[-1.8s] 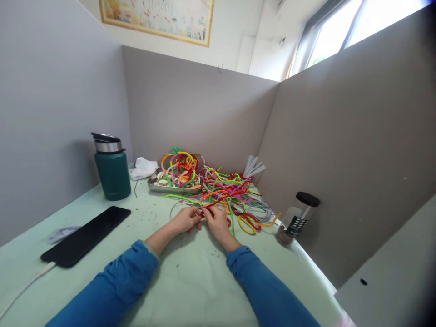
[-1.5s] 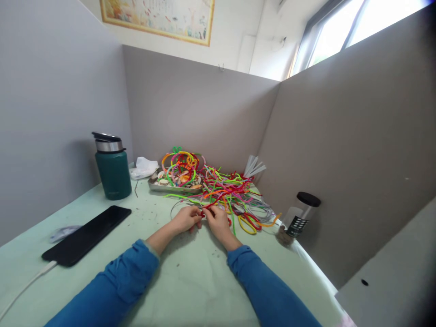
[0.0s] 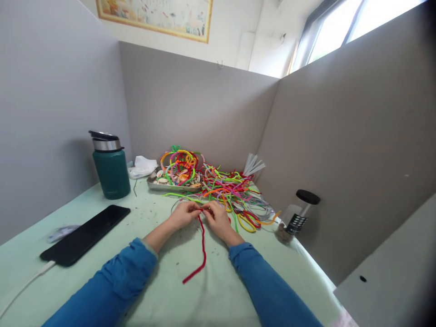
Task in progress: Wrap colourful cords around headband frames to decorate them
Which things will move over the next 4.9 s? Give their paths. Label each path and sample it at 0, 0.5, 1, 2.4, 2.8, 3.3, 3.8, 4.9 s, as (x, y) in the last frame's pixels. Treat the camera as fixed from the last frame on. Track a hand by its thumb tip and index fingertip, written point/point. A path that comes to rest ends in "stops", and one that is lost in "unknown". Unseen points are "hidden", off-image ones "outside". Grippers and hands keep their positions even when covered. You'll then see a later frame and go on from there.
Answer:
red fuzzy cord on thin headband frame: (203, 238) (203, 245) (200, 243) (203, 238) (203, 237) (202, 236) (212, 232) (219, 240)
left hand: (202, 211)/(200, 213) (202, 211)/(200, 214) (200, 212)/(201, 211) (199, 209)/(200, 209) (201, 212)/(201, 212) (197, 204)/(197, 205) (199, 208)/(201, 209) (197, 211)/(200, 212)

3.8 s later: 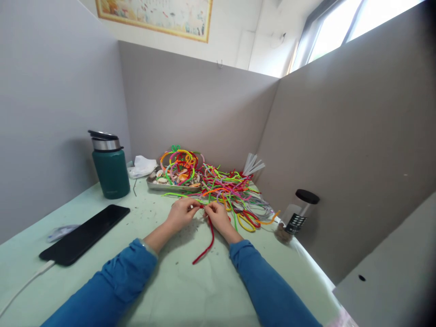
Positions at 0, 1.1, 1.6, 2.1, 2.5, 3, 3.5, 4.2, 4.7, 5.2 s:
red fuzzy cord on thin headband frame: (212, 232) (219, 240) (219, 240) (220, 240) (220, 244) (219, 245) (219, 245) (212, 237) stops
right hand: (206, 208)/(206, 212) (203, 210)/(204, 216) (204, 209)/(204, 215) (204, 208)/(204, 214) (199, 219)/(200, 225) (200, 220)/(201, 226) (199, 218)/(201, 225) (203, 211)/(202, 212) (203, 212)/(202, 211) (200, 214)/(199, 217)

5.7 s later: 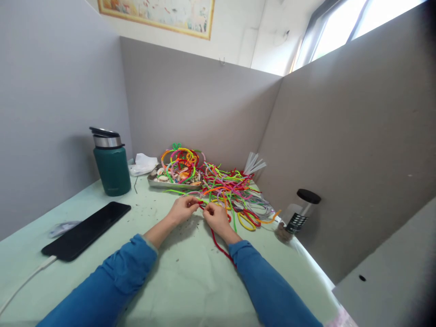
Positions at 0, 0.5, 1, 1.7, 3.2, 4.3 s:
red fuzzy cord on thin headband frame: (214, 237) (215, 237) (218, 237) (222, 239) (222, 243) (214, 237)

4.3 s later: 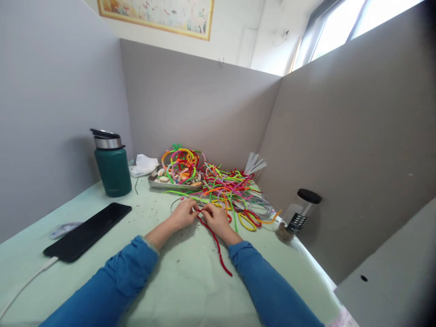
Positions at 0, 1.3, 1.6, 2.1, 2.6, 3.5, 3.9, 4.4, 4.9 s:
red fuzzy cord on thin headband frame: (215, 238) (214, 238) (214, 238) (212, 221) (223, 210) (212, 193) (209, 192) (209, 192) (201, 193)
left hand: (197, 212)/(198, 213) (197, 208)/(197, 209) (197, 208)/(196, 210) (194, 200)/(194, 203) (199, 205)/(198, 208) (200, 216)/(201, 218) (203, 214)/(203, 216) (205, 209)/(203, 216) (199, 208)/(198, 215)
right hand: (203, 212)/(202, 212) (203, 212)/(202, 215) (203, 211)/(203, 214) (203, 210)/(203, 214) (211, 201)/(205, 209) (207, 205)/(208, 217) (205, 207)/(204, 211) stops

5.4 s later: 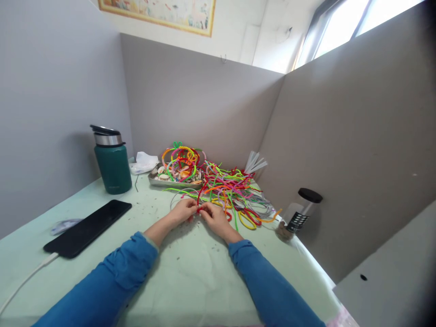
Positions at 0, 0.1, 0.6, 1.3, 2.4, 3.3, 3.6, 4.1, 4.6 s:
red fuzzy cord on thin headband frame: (200, 193) (200, 193) (199, 194) (200, 195) (206, 194) (215, 195) (215, 194) (211, 194) (211, 194)
right hand: (202, 212)/(200, 210) (202, 212)/(199, 210) (203, 211)/(201, 212) (203, 211)/(201, 211) (203, 208)/(203, 210) (209, 203)/(210, 207) (208, 204)/(209, 209) (204, 209)/(203, 212) (202, 211)/(200, 206)

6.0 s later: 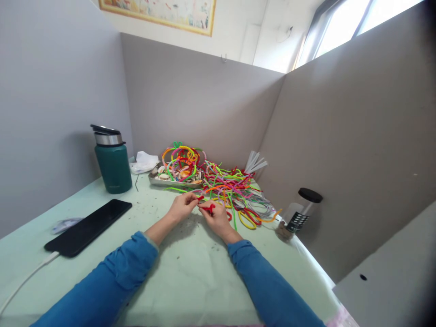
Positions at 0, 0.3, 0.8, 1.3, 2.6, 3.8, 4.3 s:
red fuzzy cord on thin headband frame: (210, 208) (215, 205) (219, 203) (219, 207) (216, 206) (216, 201) (214, 205)
left hand: (198, 201)/(197, 203) (198, 200)/(198, 203) (200, 206)/(200, 206) (199, 211)/(200, 214) (198, 203)/(197, 207) (202, 206)/(200, 210) (202, 211)/(199, 214)
right hand: (202, 210)/(197, 208) (206, 206)/(202, 204) (209, 203)/(206, 205) (207, 203)/(206, 206) (206, 206)/(202, 207) (208, 202)/(207, 205) (206, 205)/(203, 208)

